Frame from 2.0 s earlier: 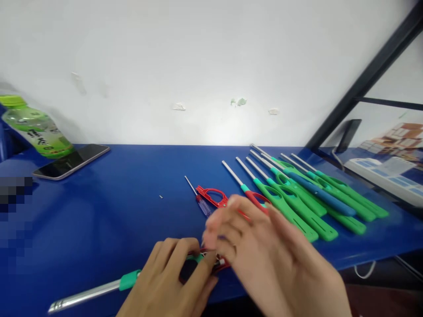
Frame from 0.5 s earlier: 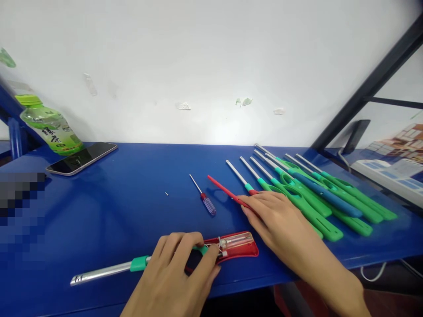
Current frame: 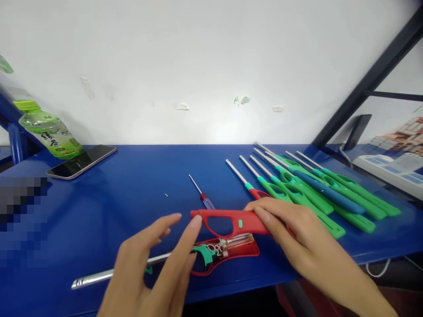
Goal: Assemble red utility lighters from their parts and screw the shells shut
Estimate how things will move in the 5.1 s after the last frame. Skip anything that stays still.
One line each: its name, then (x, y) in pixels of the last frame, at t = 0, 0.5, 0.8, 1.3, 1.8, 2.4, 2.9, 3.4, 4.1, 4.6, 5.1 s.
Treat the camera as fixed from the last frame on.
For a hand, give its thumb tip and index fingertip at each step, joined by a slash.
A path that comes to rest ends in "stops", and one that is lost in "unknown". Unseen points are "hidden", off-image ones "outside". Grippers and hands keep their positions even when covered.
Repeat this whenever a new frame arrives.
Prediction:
red utility lighter body with metal nozzle: (182, 259) (181, 256) (181, 259) (180, 258) (181, 258) (182, 246) (184, 246) (181, 250) (183, 256) (183, 263) (185, 272)
red lighter shell half: (235, 222) (223, 242) (220, 251) (219, 250) (218, 250) (224, 246) (226, 248) (224, 248) (226, 252) (228, 260) (231, 270)
left hand: (178, 250)/(196, 220) (148, 262)/(174, 237) (149, 272)/(173, 253) (153, 270)/(176, 250) (159, 266)/(178, 254) (161, 253)/(173, 242) (164, 255)/(183, 243) (160, 264)/(177, 238) (172, 267)/(182, 234) (143, 276)/(173, 254) (163, 267)/(178, 272)
right hand: (259, 213)/(243, 218) (237, 247)/(227, 227) (231, 258)/(219, 236) (232, 258)/(219, 236) (232, 253)/(217, 235) (227, 259)/(224, 249) (234, 249)/(228, 239) (236, 247)/(232, 235) (238, 251)/(233, 238) (239, 266)/(231, 246) (236, 276)/(228, 265)

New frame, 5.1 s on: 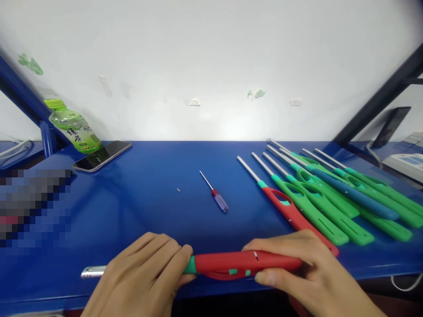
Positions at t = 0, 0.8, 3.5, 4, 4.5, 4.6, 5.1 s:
red utility lighter body with metal nozzle: (198, 264) (200, 250) (186, 245) stops
small purple-handled screwdriver: (215, 193) (215, 193) (224, 195) (225, 197) (226, 198) (226, 196) (230, 194)
left hand: (178, 258)/(192, 264) (163, 259)/(191, 246) unknown
right hand: (250, 273)/(240, 261) (253, 259)/(243, 230) (237, 207)/(230, 211) (242, 206)/(233, 210) (245, 203)/(235, 208) (246, 202)/(235, 204) (250, 197)/(238, 193)

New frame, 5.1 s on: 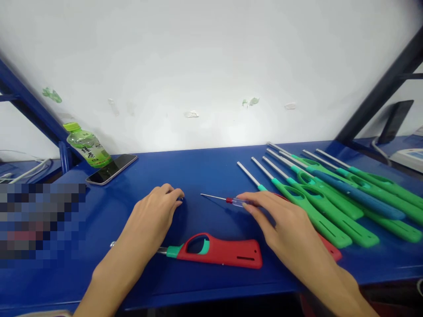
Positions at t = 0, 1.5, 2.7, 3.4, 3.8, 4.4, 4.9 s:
red utility lighter body with metal nozzle: (189, 252) (189, 252) (185, 251) (182, 245) (179, 236) stops
small purple-handled screwdriver: (229, 201) (293, 210) (283, 233) (272, 218) (258, 212) (256, 208) (252, 207)
tiny screw: (182, 198) (240, 224) hidden hidden hidden hidden hidden
left hand: (175, 199)/(180, 199) (233, 223)/(246, 226) (256, 241)/(265, 255) (253, 262)/(258, 255) (242, 237)/(250, 235) (240, 236)/(250, 229) (240, 236)/(249, 231)
right hand: (249, 203)/(238, 199) (345, 197)/(317, 186) (290, 235)/(287, 214) (264, 223)/(258, 210) (266, 212)/(241, 198) (253, 202)/(238, 188) (257, 203)/(237, 180)

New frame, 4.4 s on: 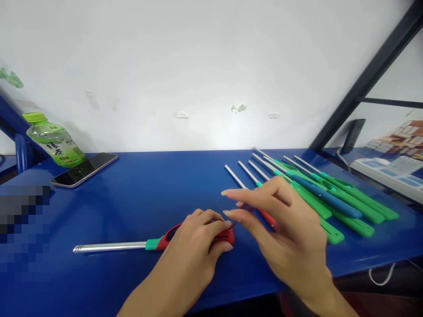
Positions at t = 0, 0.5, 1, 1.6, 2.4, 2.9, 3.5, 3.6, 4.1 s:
right hand: (240, 205)/(227, 191) (244, 207)/(225, 184) (243, 212)/(229, 194) (250, 206)/(237, 174) (250, 207)/(238, 181) (243, 206)/(235, 188) (251, 208)/(231, 189) (248, 210)/(230, 196) (241, 212)/(229, 196)

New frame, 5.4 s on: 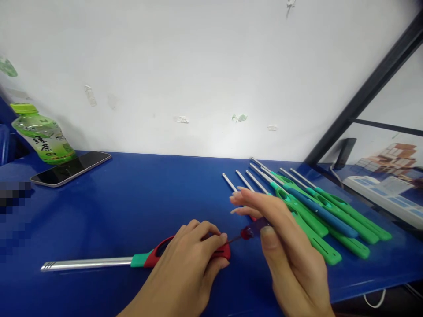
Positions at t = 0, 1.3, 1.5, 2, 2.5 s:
red utility lighter body with metal nozzle: (150, 259) (186, 233) (226, 223) (248, 231) (243, 217)
small purple-handled screwdriver: (247, 232) (281, 215) (286, 213) (256, 205) (180, 211)
left hand: (219, 255)/(230, 251) (238, 282)/(246, 267) (258, 297)/(263, 275) (253, 283)/(265, 272) (186, 211)/(185, 227)

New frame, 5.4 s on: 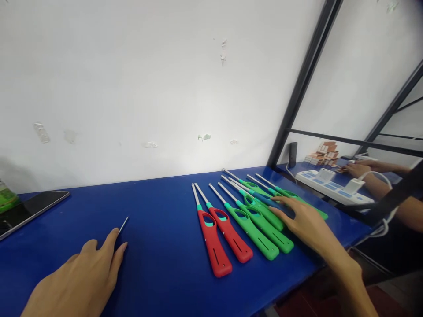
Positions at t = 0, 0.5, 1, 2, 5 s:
blue utility lighter: (268, 201) (243, 211) (231, 219) (228, 223) (228, 223)
green utility lighter: (270, 230) (270, 230) (270, 230) (280, 212) (262, 208)
right hand: (271, 204)/(271, 199) (256, 209)/(251, 208) (240, 219)/(236, 220) (281, 198)/(274, 201) (218, 289)/(207, 258)

